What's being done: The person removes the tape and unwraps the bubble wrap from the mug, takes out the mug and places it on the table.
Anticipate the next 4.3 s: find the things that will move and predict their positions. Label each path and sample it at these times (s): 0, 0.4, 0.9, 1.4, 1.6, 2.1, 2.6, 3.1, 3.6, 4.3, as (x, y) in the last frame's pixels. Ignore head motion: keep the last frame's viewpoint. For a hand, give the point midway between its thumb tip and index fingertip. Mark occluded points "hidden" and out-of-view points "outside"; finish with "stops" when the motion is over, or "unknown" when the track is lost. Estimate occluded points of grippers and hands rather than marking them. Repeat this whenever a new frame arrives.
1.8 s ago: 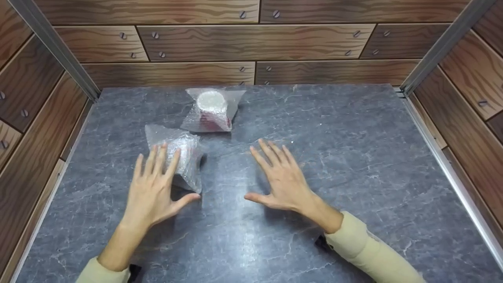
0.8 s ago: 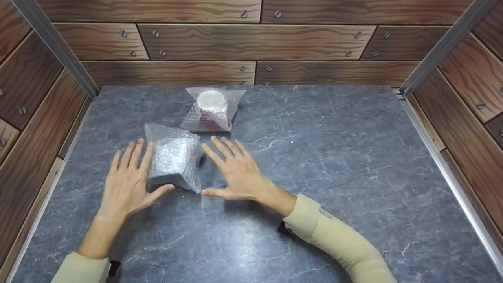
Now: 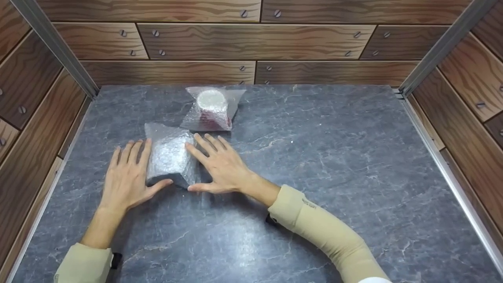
clear bubble wrap sheet: (171, 156) (171, 155) (172, 155) (174, 156) (174, 156) (180, 157) (189, 160) (198, 160) (208, 161) (216, 162)
dark mug: (172, 160) (171, 159) (173, 159) (175, 160) (175, 160) (182, 161) (190, 164) (198, 165) (208, 165) (217, 166)
left hand: (172, 164) (172, 162) (172, 162) (174, 163) (175, 163) (181, 165) (190, 166) (198, 167) (206, 168) (216, 167)
right hand: (197, 169) (197, 166) (198, 166) (200, 167) (201, 167) (207, 168) (216, 170) (224, 171) (233, 172) (242, 173)

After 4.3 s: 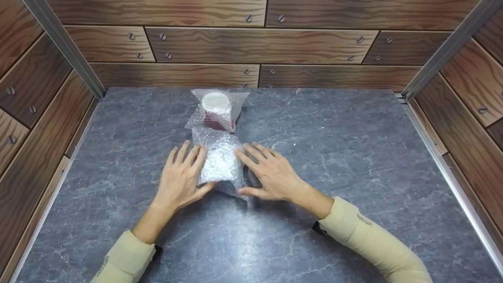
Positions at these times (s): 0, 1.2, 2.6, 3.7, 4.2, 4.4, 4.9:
clear bubble wrap sheet: (220, 163) (236, 164) (249, 166) (250, 166) (254, 165) (255, 165) (258, 165)
dark mug: (221, 166) (237, 167) (249, 169) (251, 168) (254, 168) stops
left hand: (219, 168) (235, 170) (247, 171) (251, 175) (254, 174) stops
right hand: (245, 174) (260, 177) (273, 173) (272, 165) (275, 168) (276, 169) (281, 172)

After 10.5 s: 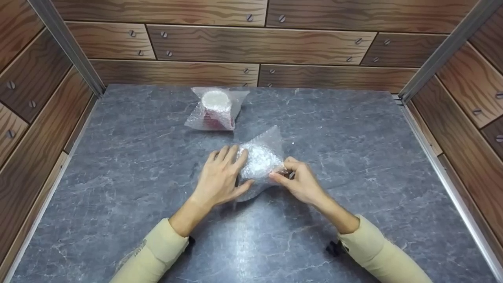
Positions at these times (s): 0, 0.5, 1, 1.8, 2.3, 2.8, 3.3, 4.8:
left hand: (258, 169) (257, 169) (258, 169) (257, 169) (257, 169) (257, 169) (257, 169) (243, 155)

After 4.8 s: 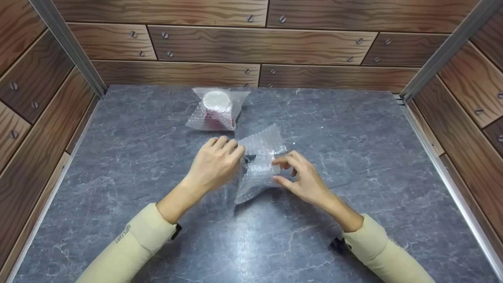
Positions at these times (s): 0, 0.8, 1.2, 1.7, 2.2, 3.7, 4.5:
clear bubble wrap sheet: (258, 163) (255, 162) (254, 159) (252, 157) stops
left hand: (244, 155) (240, 138) (239, 130) (237, 125) (240, 117) (246, 155) (253, 167)

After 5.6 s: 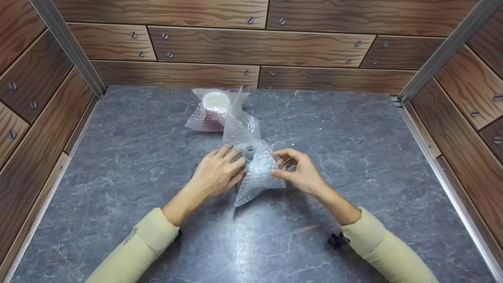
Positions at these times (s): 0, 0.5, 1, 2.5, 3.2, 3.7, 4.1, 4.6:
clear bubble wrap sheet: (253, 157) (254, 157) (255, 159) (256, 165) (258, 171) stops
right hand: (278, 168) (278, 170) (282, 175) (287, 203) (281, 219) (278, 222) stops

